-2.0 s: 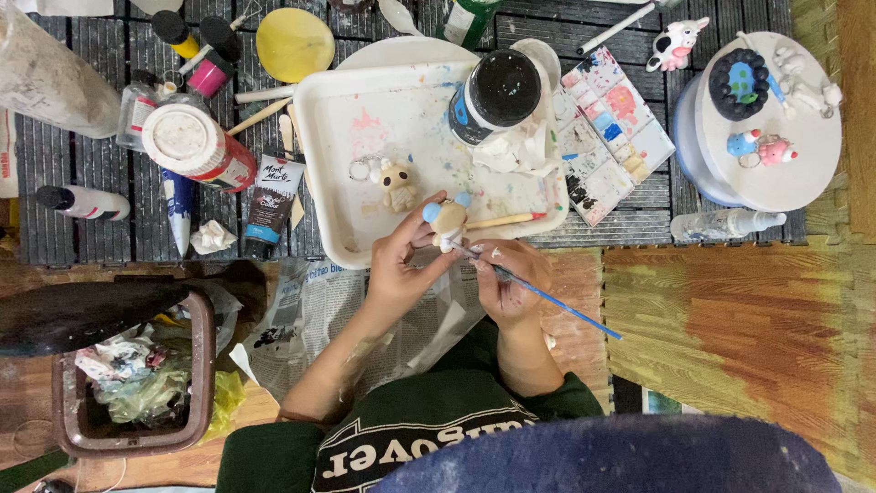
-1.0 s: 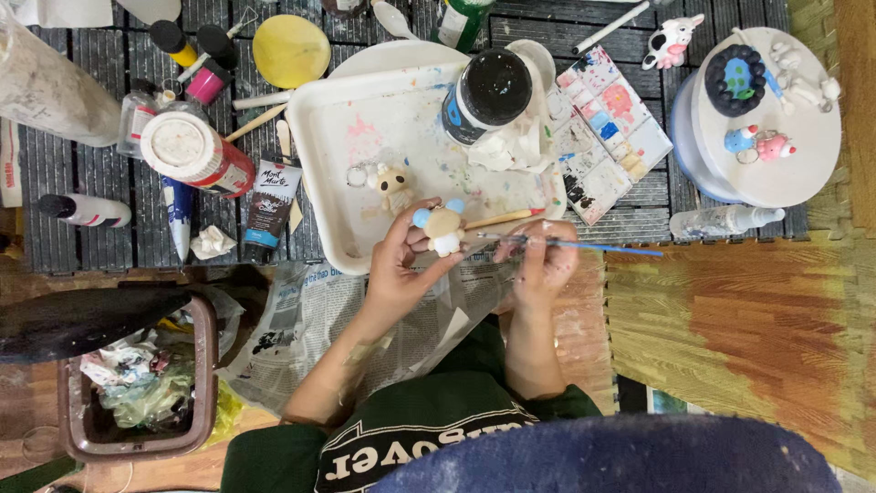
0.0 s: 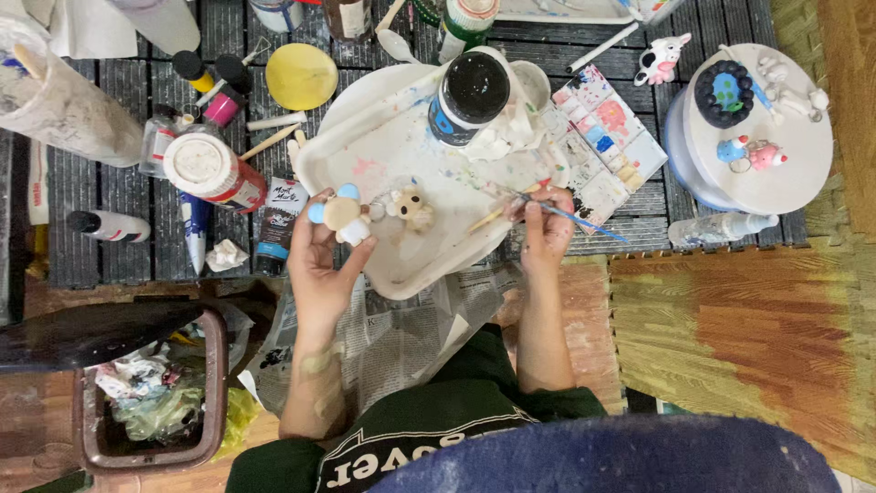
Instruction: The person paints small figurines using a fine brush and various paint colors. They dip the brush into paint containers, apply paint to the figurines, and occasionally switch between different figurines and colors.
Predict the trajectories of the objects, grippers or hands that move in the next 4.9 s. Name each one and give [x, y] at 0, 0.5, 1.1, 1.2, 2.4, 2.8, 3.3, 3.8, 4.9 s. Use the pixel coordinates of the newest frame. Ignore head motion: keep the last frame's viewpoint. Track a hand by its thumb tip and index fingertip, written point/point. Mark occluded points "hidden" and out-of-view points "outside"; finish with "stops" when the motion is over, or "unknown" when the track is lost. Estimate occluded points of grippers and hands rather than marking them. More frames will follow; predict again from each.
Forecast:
blue-eared figurine: [342, 215] [340, 217] [334, 216] [333, 216] [396, 222] [418, 231] [456, 259] [427, 227] [433, 218]
blue fine paintbrush: [561, 214] [542, 210] [507, 227] [508, 228] [433, 225] [461, 230] [491, 231] [532, 231] [522, 253]
left hand: [372, 241]/[330, 193] [371, 242]/[329, 196] [365, 239]/[323, 198] [364, 239]/[321, 197] [402, 258]/[386, 212] [415, 260]/[411, 216] [454, 278]/[447, 235] [440, 255]/[414, 206] [444, 243]/[422, 196]
right hand: [532, 202]/[536, 196] [517, 201]/[520, 194] [493, 216]/[491, 209] [492, 218]/[492, 210] [383, 248]/[410, 202] [413, 258]/[447, 229] [462, 271]/[483, 236] [503, 222]/[520, 223] [503, 235]/[509, 233]

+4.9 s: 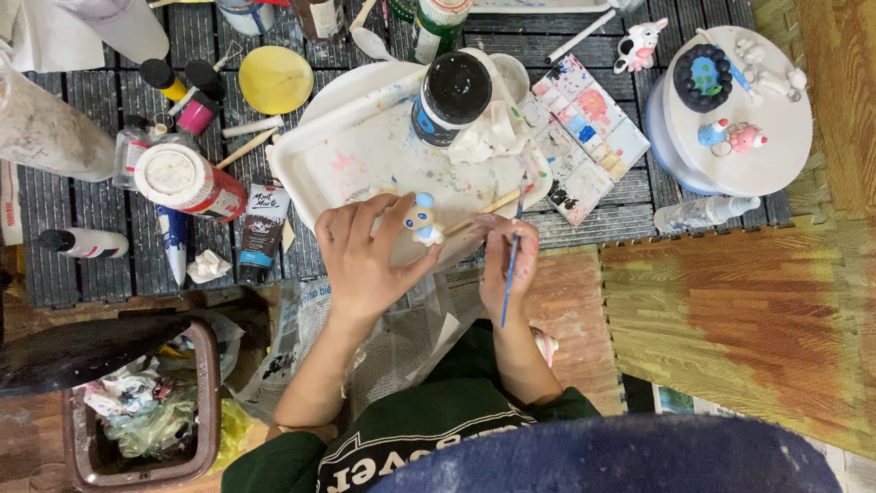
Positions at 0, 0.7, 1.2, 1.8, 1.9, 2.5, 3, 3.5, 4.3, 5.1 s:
blue-eared figurine: [422, 220] [416, 216] [415, 215] [415, 218] [414, 219] [419, 221] [424, 205] [408, 188] [421, 183] [421, 183]
blue fine paintbrush: [513, 249] [537, 244] [518, 266] [508, 263] [514, 261] [523, 240] [558, 240] [544, 254] [537, 256] [532, 104]
left hand: [434, 244]/[409, 199] [426, 238]/[402, 193] [424, 245]/[402, 194] [422, 244]/[402, 194] [422, 239]/[402, 192] [430, 246]/[410, 201] [432, 234]/[421, 185] [412, 222]/[400, 173] [335, 225]/[327, 197] [323, 236]/[299, 210]
right hand: [494, 233]/[499, 230] [515, 237]/[518, 231] [483, 256]/[494, 248] [471, 252]/[482, 244] [480, 251]/[489, 245] [501, 227]/[503, 214] [530, 225]/[533, 217] [518, 238]/[522, 229] [513, 242]/[519, 231] [496, 96]/[499, 91]

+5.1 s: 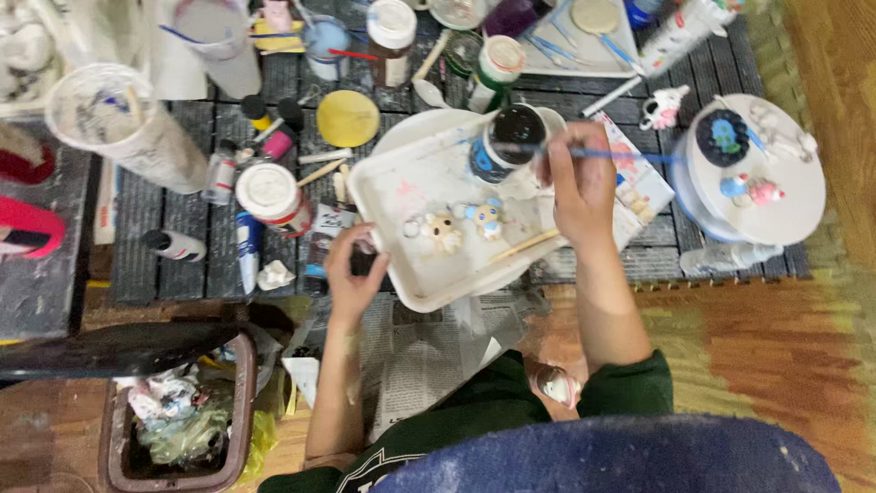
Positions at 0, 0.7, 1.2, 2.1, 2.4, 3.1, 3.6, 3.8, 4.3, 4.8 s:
blue fine paintbrush: [591, 153] [592, 120] [760, 225] [536, 117] [541, 124] [534, 124] [531, 125] [529, 129] [540, 123] [526, 112]
black jar lid: [517, 133] [517, 133] [517, 133] [500, 127] [506, 134] [508, 131] [505, 142] stops
left hand: [387, 253]/[371, 228] [304, 249]/[304, 242] [433, 278]/[433, 268] [475, 193]/[457, 133] [497, 178]/[489, 125] [510, 171]/[502, 119] [492, 193]/[502, 140] [488, 192]/[501, 138] [495, 191]/[503, 146] [493, 192]/[494, 146]
right hand: [561, 145]/[563, 141] [563, 86]/[541, 90] [734, 207]/[749, 223] [480, 157]/[528, 109] [486, 160]/[536, 119] [477, 152]/[525, 98] [484, 168]/[513, 115] [483, 170]/[514, 116] [514, 180]/[517, 113] [512, 175]/[510, 115]

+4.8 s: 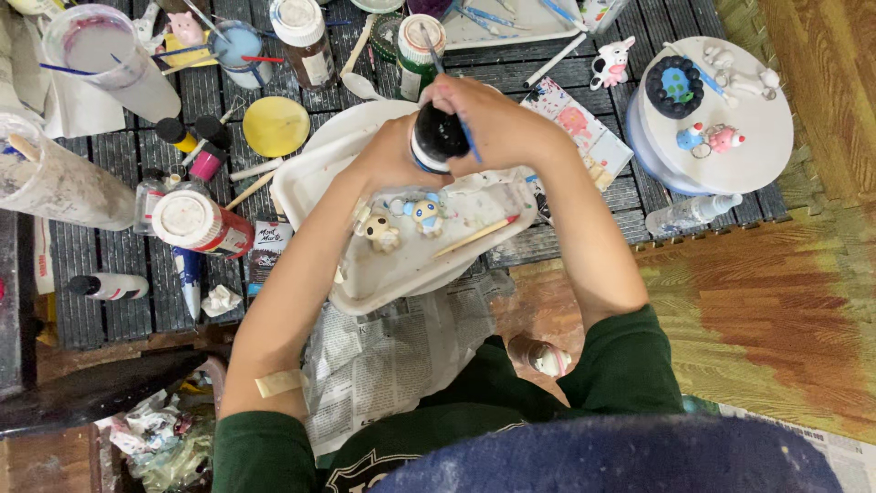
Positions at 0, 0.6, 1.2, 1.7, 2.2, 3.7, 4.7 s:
blue fine paintbrush: [453, 99] [482, 106] [519, 107] [456, 117] [461, 115] [619, 233] [612, 247]
black jar lid: [442, 131] [417, 128] [349, 221] [353, 222] [355, 223] [465, 247] [446, 248]
left hand: [441, 186]/[436, 137] [441, 176]/[408, 77] [388, 250]/[327, 190] [390, 251]/[332, 191] [391, 250]/[336, 193] [478, 283]/[454, 215] [464, 283]/[431, 216]
right hand: [451, 168]/[436, 105] [442, 145]/[470, 104] [507, 109]/[514, 110] [440, 124]/[465, 119] [447, 120]/[471, 118] [621, 227]/[623, 230] [602, 240]/[610, 240]

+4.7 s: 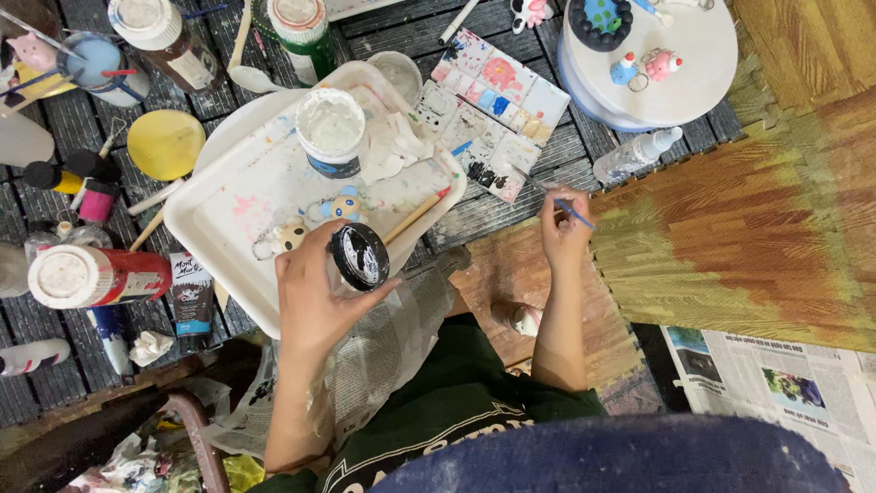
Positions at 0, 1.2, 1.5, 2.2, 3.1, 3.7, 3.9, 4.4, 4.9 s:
blue fine paintbrush: [558, 203] [384, 83] [355, 102] [355, 97] [329, 110] [363, 97] [352, 83] [365, 72] [349, 79]
black jar lid: [360, 256] [344, 114] [329, 128] [343, 129] [328, 141] [335, 117] [329, 124] stops
white paint jar with blue and black label: [331, 134] [326, 142] [325, 144] [340, 154] [339, 148] stops
left hand: [396, 284]/[340, 223] [358, 182]/[281, 76] [353, 175]/[287, 72] [350, 182]/[317, 100] [351, 182]/[356, 138] [353, 180]/[351, 109] [355, 183]/[347, 113] stops
right hand: [548, 197]/[555, 196] [345, 162]/[357, 84] [341, 167]/[315, 88] [362, 167]/[338, 105] [329, 160]/[334, 123] [318, 149]/[359, 85] [324, 159]/[333, 84] [333, 153]/[347, 79] [318, 158]/[330, 97]

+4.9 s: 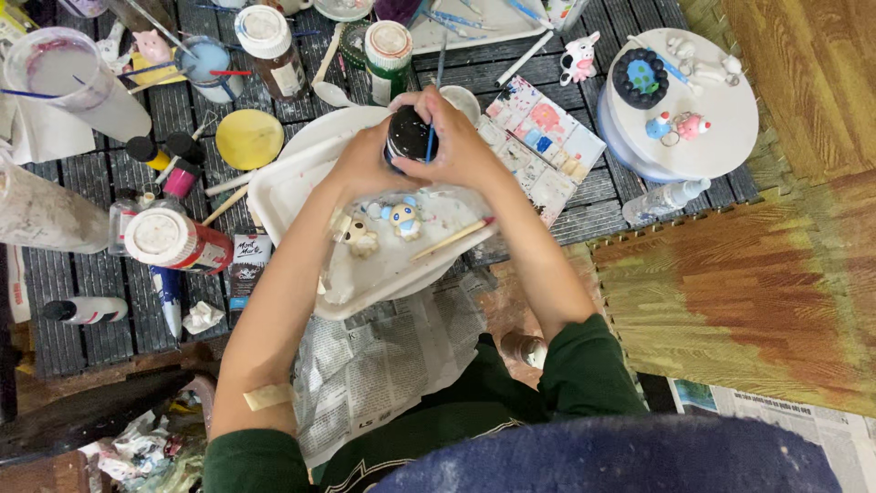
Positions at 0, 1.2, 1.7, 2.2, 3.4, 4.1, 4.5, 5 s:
blue fine paintbrush: [437, 99] [555, 159] [556, 165] outside [211, 49] [236, 64] stops
red fine paintbrush: [229, 73] [229, 73] [229, 73] [229, 73] hidden outside [238, 23] [523, 181]
left hand: [419, 190]/[415, 128] [436, 174]/[401, 120] [409, 166]/[364, 89] [295, 190]/[253, 150] [226, 175]/[190, 149] [193, 161]/[162, 141] [173, 230]/[143, 220] [276, 283]/[266, 271]
right hand: [395, 162]/[417, 111] [581, 187]/[564, 167] [593, 191]/[583, 184] outside [241, 60]/[232, 55] outside outside [544, 192]/[530, 185]

